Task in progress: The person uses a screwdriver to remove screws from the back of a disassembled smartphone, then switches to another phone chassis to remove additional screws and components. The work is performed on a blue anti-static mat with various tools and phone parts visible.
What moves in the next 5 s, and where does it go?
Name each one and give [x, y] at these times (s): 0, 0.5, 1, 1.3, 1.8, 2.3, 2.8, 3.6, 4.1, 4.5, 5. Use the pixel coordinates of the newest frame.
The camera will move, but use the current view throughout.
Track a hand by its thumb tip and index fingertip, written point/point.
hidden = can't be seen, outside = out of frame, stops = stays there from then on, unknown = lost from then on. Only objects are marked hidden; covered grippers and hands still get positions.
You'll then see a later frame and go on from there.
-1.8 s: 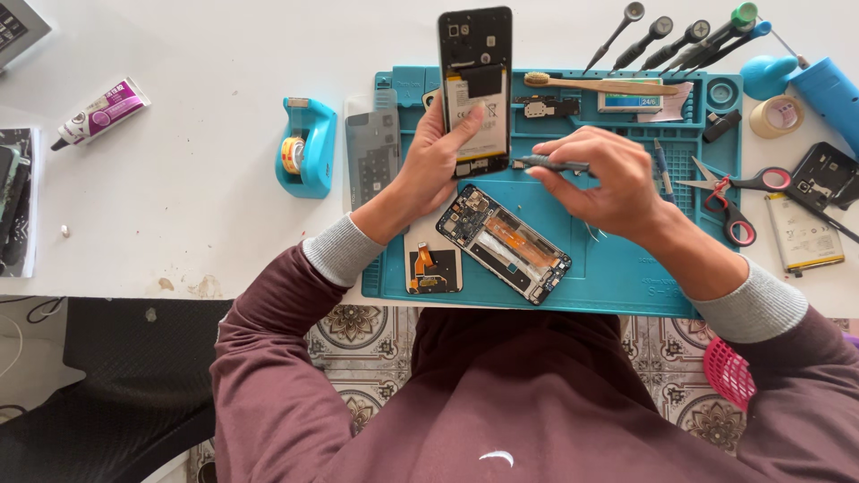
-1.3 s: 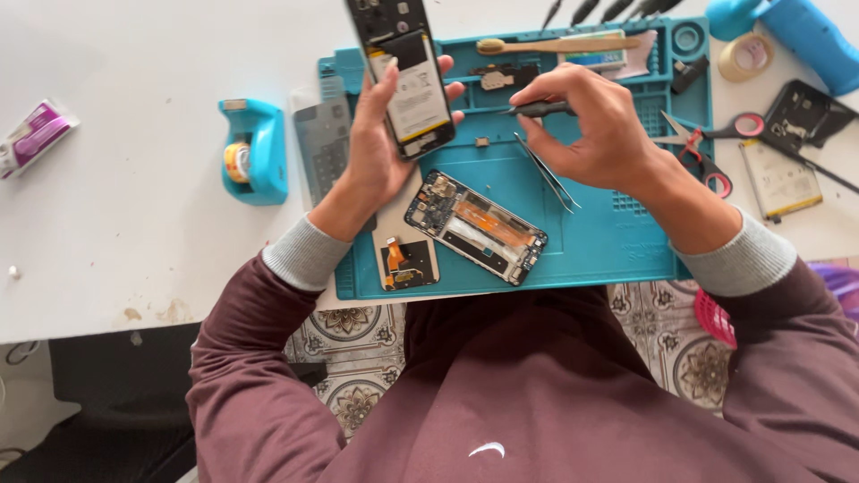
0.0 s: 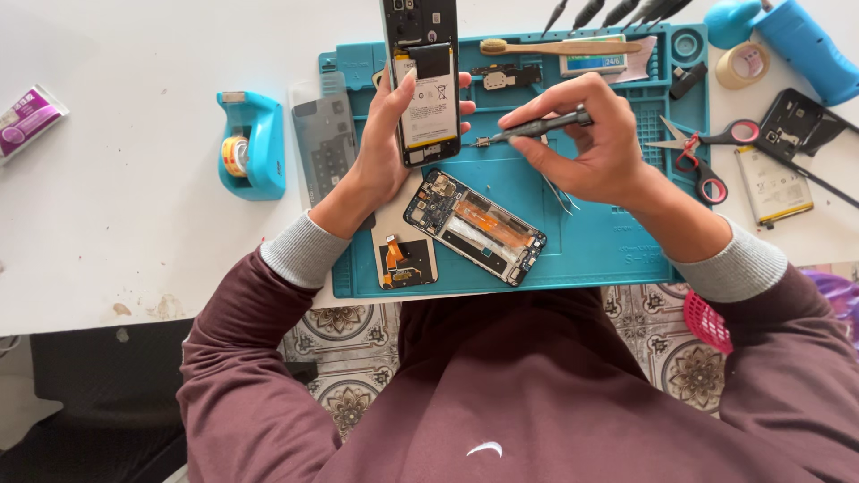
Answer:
opened black smartphone with white battery: [424, 78] [437, 91] [440, 95] [441, 96] [440, 97] [437, 84] [424, 91] [377, 99] [383, 98] stops
dark precision screwdriver: [537, 127] [510, 137] [508, 139] [506, 138] [507, 142] [495, 169] [484, 176] [453, 181] stops
left hand: [407, 82]/[444, 57] [412, 113]/[452, 71] [429, 122]/[449, 77] [432, 128]/[451, 79] [433, 128]/[443, 71] [420, 100]/[442, 70] [443, 123]/[459, 89] [396, 137]/[418, 64] [397, 137]/[426, 61] [396, 153]/[424, 62] [399, 154]/[430, 66]
right hand: [518, 143]/[538, 108] [493, 152]/[508, 122] [490, 155]/[504, 125] [487, 154]/[501, 124] [485, 159]/[501, 129] [477, 192]/[491, 168] [483, 195]/[490, 162] [444, 199]/[466, 179] [452, 199]/[458, 172] stops

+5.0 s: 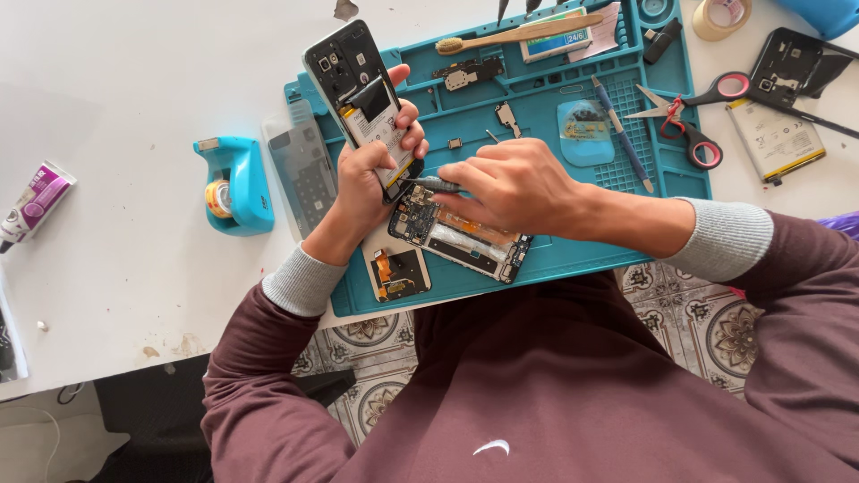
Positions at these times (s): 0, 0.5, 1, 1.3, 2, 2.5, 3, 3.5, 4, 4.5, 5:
opened black smartphone with white battery: [362, 110] [366, 105] [339, 87] [345, 85] [337, 95] [346, 115] [347, 129] [362, 116] [362, 79] [361, 67] [355, 75]
dark precision screwdriver: [446, 185] [498, 96] [510, 96] [517, 78] [517, 76] [479, 155] [474, 175] [472, 149] [466, 102] [467, 96] [468, 104]
left hand: [385, 165]/[402, 71] [391, 156]/[399, 57] [303, 84]/[360, 47] [301, 85]/[363, 49] [274, 78]/[363, 52] [319, 97]/[385, 70] [323, 124]/[380, 94] [371, 150]/[382, 44] [370, 113]/[394, 16] [369, 98]/[392, 10] [359, 107]/[383, 23]
right hand: [442, 202]/[446, 176] [480, 106]/[493, 92] [500, 112]/[505, 91] [514, 93]/[538, 73] [505, 90]/[509, 71] [474, 168]/[460, 147] [467, 188]/[450, 170] [461, 162]/[480, 149] [471, 114]/[452, 94] [447, 117]/[451, 58] [451, 127]/[458, 58]

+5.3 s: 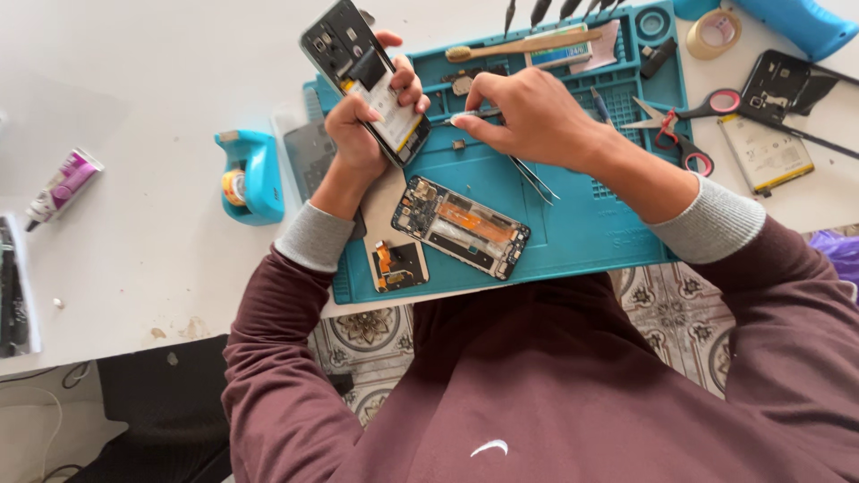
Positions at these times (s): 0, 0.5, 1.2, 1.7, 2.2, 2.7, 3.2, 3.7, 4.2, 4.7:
opened black smartphone with white battery: [366, 83] [369, 88] [361, 84] [380, 68] [384, 68] [373, 67] [376, 78] stops
dark precision screwdriver: [475, 115] [475, 122] [473, 118] [473, 120] [470, 127] [491, 66] [467, 202] [482, 143] hidden hidden
phone chassis with orange flex cable: [460, 228] [460, 228] [460, 228] [460, 228] [460, 228] [460, 228] [451, 226] [457, 165] [502, 85] [507, 78]
left hand: [369, 114]/[395, 40] [370, 114]/[398, 40] [401, 107]/[389, 88] [371, 70]/[373, 60] [402, 91]/[375, 49] [379, 92]/[337, 81] [381, 76]/[358, 69] [358, 61]/[368, 70] [385, 68]/[368, 86] [437, 191]/[413, 152]
right hand: [458, 123]/[475, 99] [455, 132]/[484, 114] [455, 135]/[474, 110] [456, 139]/[472, 110] [455, 138]/[482, 128] [495, 77]/[512, 60] [471, 276]/[499, 203] [483, 193]/[493, 165] [547, 77]/[468, 86] [561, 61]/[482, 70]

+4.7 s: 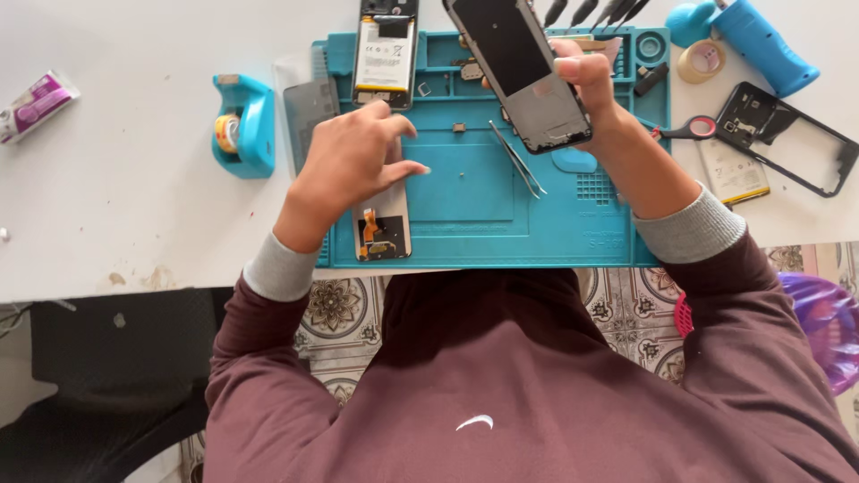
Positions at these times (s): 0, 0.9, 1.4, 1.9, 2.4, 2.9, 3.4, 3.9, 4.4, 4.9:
phone chassis with orange flex cable: [518, 64] [485, 72] [496, 86] [486, 90] [476, 95] [478, 96] [474, 96] [474, 95] [476, 96] [482, 92]
left hand: [427, 177]/[408, 136] [473, 292]/[499, 249] [473, 272]/[495, 245] [439, 214]/[399, 177] [387, 164]/[327, 148] [369, 142]/[331, 145] [372, 138]/[332, 149] [384, 151]/[346, 151] [390, 143]/[352, 150] [401, 155]/[359, 145]
right hand: [564, 63]/[487, 63] [517, 88]/[467, 91] [527, 109]/[486, 102] [511, 104]/[493, 112] [490, 101]/[484, 113] [492, 101]/[479, 113] [490, 103]/[472, 112] [491, 107]/[475, 115] [490, 107]/[479, 118] [500, 103]/[488, 115]

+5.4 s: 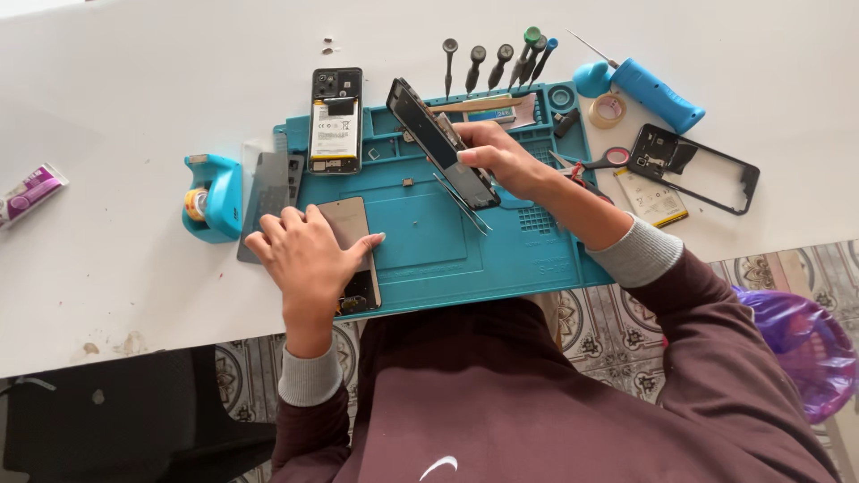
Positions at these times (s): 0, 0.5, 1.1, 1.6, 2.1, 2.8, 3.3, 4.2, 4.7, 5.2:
dark precision screwdriver: hidden hidden hidden hidden hidden hidden hidden [463, 142] [461, 167] [474, 160]
phone chassis with orange flex cable: [440, 144] [444, 139] [447, 129] [457, 112] [463, 101] [449, 124] [444, 125] [425, 143] [400, 138] [411, 147]
display panel with silver back and orange connector: [352, 258] [342, 241] [353, 204] [341, 104] [384, 141] [379, 136] [390, 127] [413, 158] [396, 161] hidden
left hand: [381, 243]/[312, 234] [375, 228]/[313, 211] [334, 178]/[350, 167] [316, 65]/[349, 66] [389, 112]/[390, 108] [401, 117]/[374, 111] [417, 133]/[382, 118] [414, 120]/[425, 108] [371, 101]/[401, 86] [386, 105]/[420, 97]
right hand: [456, 154]/[432, 158] [457, 143]/[425, 151] [458, 140]/[426, 142] [465, 132]/[436, 110] [470, 116]/[442, 109] [449, 153]/[432, 124] [441, 158]/[428, 119] [428, 172]/[435, 114] [436, 175]/[432, 143] [452, 152]/[448, 136]

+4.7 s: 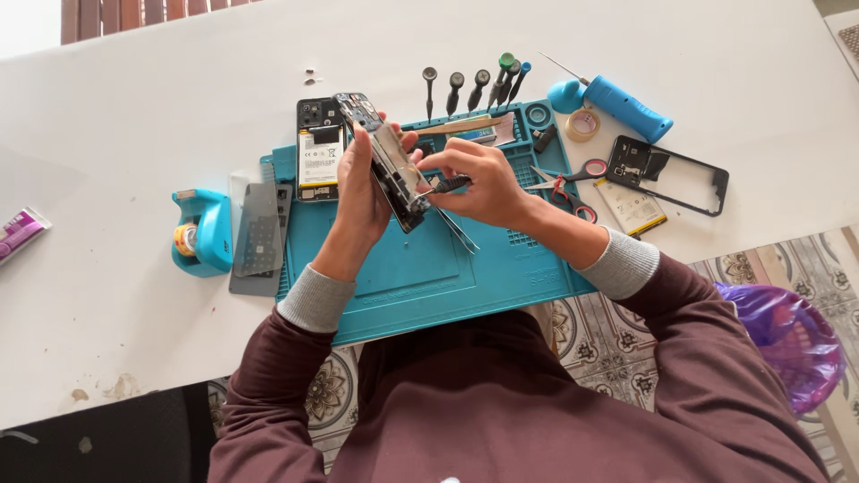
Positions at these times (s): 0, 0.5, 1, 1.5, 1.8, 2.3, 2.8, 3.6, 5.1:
phone chassis with orange flex cable: [385, 161] [396, 169] [400, 177] [399, 187] [401, 190] [405, 191] [407, 189] [381, 178] [398, 124]
left hand: [355, 127]/[383, 111] [370, 130]/[402, 120] [372, 129]/[413, 127] [374, 134]/[389, 115] [375, 137]/[391, 114] [387, 135]/[405, 127] [400, 140]/[419, 126] [315, 141]/[330, 119] [412, 145]/[402, 120]
right hand: [422, 194]/[417, 164] [437, 171]/[432, 156] [429, 186]/[430, 162] [430, 176]/[427, 161] [432, 177]/[429, 164] [428, 182]/[428, 171] [431, 175]/[435, 167] [424, 230]/[411, 174] [421, 190]/[437, 116]

